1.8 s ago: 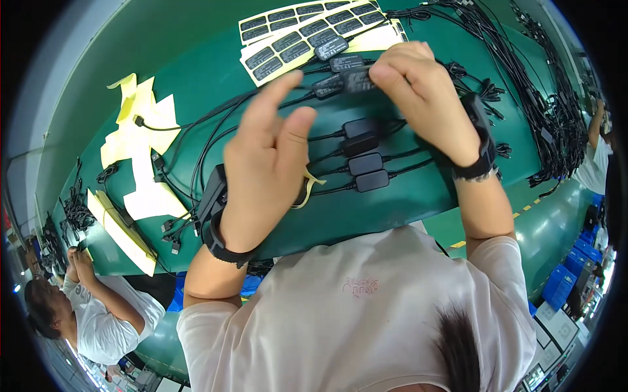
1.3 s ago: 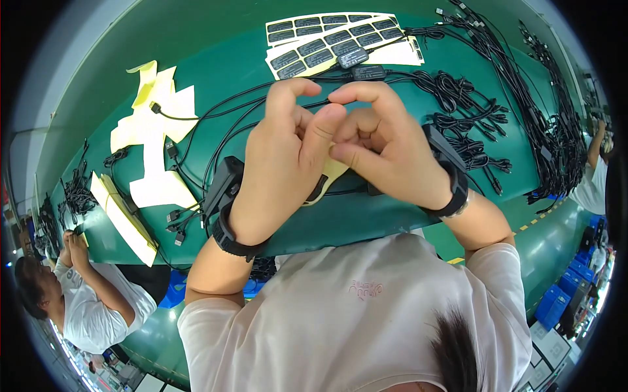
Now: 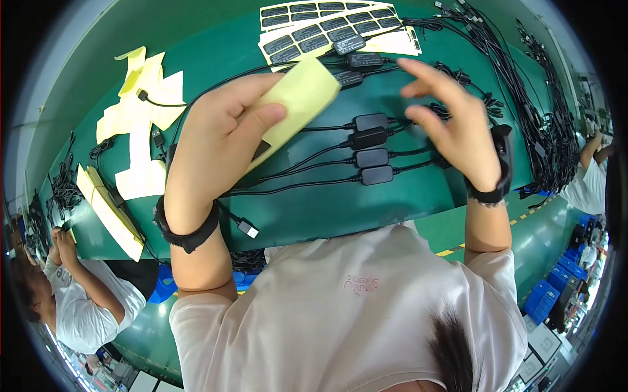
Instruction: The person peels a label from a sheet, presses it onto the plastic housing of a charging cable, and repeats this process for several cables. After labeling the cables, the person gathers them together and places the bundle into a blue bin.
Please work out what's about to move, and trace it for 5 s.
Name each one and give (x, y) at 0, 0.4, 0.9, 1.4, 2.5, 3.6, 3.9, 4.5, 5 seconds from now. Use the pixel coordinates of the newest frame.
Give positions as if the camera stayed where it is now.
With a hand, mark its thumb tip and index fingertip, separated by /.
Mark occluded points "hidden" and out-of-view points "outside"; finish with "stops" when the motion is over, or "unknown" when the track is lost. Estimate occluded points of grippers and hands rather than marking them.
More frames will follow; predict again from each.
black charging cable with housing: (371, 122) (375, 114) (377, 119) (375, 126) (375, 127) (371, 123) (373, 119) (373, 120) (366, 67)
yellow label sheet strip: (286, 110) (321, 174) (341, 163) (345, 171) (349, 174) (344, 174) (340, 172) (344, 170) (325, 158)
black printed label: hidden (368, 64) (423, 75) (378, 127) (378, 129) (371, 124) (373, 119) (371, 121) (365, 67)
left hand: (285, 96)/(290, 98) (335, 139)/(328, 135) (356, 130)/(351, 118) (356, 136)/(354, 125) (358, 137)/(355, 131) (355, 133)/(352, 126) (348, 130)/(348, 126) (352, 128)/(352, 123) (331, 115)/(330, 96)
right hand: (413, 120)/(400, 77) (407, 120)/(387, 69) (427, 110)/(430, 76) (396, 120)/(394, 119) (395, 121)/(392, 120) (392, 116)/(396, 117) (399, 113)/(416, 104) (386, 117)/(398, 112) (394, 68)/(400, 68)

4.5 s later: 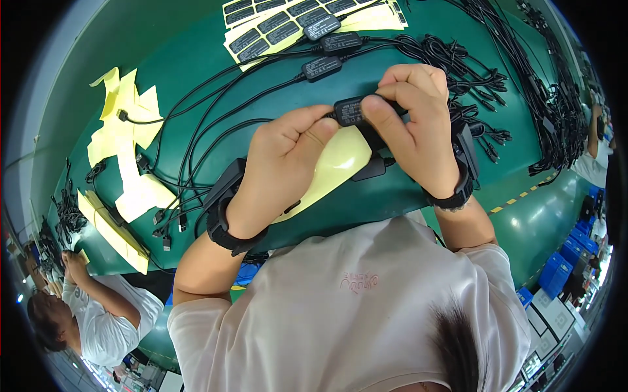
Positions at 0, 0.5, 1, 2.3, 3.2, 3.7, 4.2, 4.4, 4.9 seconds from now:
black charging cable with housing: (355, 110) (342, 51) (334, 68) stops
yellow label sheet strip: (329, 169) (303, 162) (327, 163) (338, 148) (333, 179) stops
black printed label: (353, 111) (341, 51) (334, 68) stops
black printed label: hidden hidden hidden hidden outside (362, 117) stops
left hand: (332, 122)/(333, 115) (301, 114)/(300, 91) (335, 159)/(323, 141) (317, 149)/(318, 161) (331, 129)/(328, 115) (333, 133)/(329, 121) (337, 137)/(333, 127) stops
right hand: (369, 105)/(383, 97) (374, 47)/(381, 46) (366, 149)/(365, 114) (354, 179)/(348, 172) (387, 105)/(395, 33) (383, 111)/(383, 102) stops

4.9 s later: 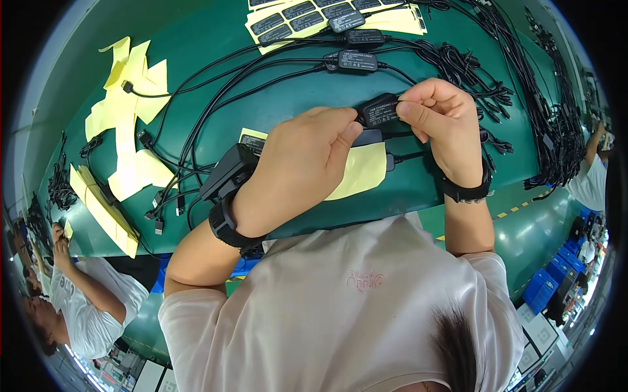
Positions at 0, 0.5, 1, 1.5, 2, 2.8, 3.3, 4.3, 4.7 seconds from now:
black charging cable with housing: (377, 110) (376, 110) (375, 105) (377, 107) (375, 106) (365, 93) (364, 93) (365, 108) (363, 110)
black printed label: (380, 112) (378, 111) (375, 105) (382, 103) (376, 106) (365, 93) (364, 93) (365, 108) (364, 111)
left hand: (355, 128)/(350, 118) (355, 129)/(350, 118) (347, 122)/(347, 112) (352, 123)/(350, 115) (345, 115)/(343, 108) (334, 100)/(332, 93) (332, 97)/(332, 93) (357, 130)/(350, 95) (358, 132)/(349, 101)
right hand: (401, 106)/(401, 99) (396, 105)/(399, 99) (417, 89)/(421, 87) (375, 110)/(400, 96) (408, 89)/(406, 92) (394, 103)/(395, 84) unknown

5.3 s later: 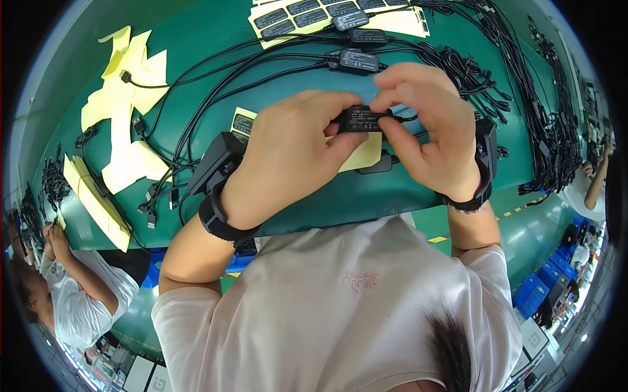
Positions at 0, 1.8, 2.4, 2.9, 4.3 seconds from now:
black charging cable with housing: (360, 120) (352, 124) (352, 127) (352, 130) (349, 134)
black printed label: (363, 120) (356, 124) (355, 129) (354, 131) (352, 135)
left hand: (355, 137)/(352, 108) (354, 137)/(340, 121) (352, 145)/(343, 122) (353, 147)/(347, 122) (356, 146)/(346, 133)
right hand: (391, 112)/(388, 87) (377, 108)/(384, 101) (376, 111)/(392, 108) (377, 114)/(392, 110) (368, 117)/(348, 118)

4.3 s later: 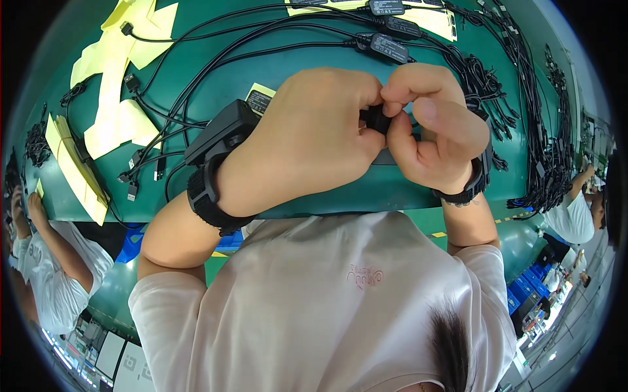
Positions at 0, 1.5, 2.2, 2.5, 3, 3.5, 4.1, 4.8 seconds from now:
black charging cable with housing: (379, 120) (371, 112) (382, 126) (387, 127) (390, 130) (401, 120) (399, 111) (415, 120)
black printed label: (382, 121) (374, 116) (384, 130) (395, 134) (445, 128) (413, 98) (478, 53) (510, 91)
left hand: (379, 133)/(370, 118) (364, 128)/(366, 107) (366, 141)/(365, 125) (375, 146)/(369, 127) (380, 142)/(382, 114) (393, 109)/(387, 106) (378, 131)/(385, 88) (382, 130)/(382, 108)
right hand: (397, 105)/(404, 100) (390, 122)/(402, 129) (382, 163)/(400, 128) (405, 123)/(422, 134) (480, 118)/(540, 36) (488, 90)/(511, 63) (444, 121)/(474, 71) (418, 142)/(483, 73)

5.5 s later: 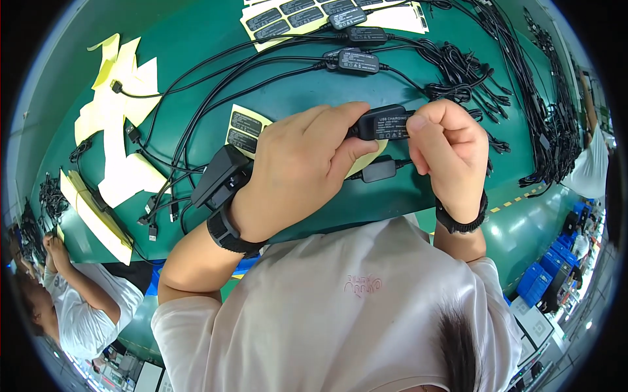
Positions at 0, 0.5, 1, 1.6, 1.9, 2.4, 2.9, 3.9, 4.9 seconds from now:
black printed label: (394, 125) (385, 129) (383, 129) (382, 128) (381, 130) (378, 128) (420, 141) (380, 124) (377, 124)

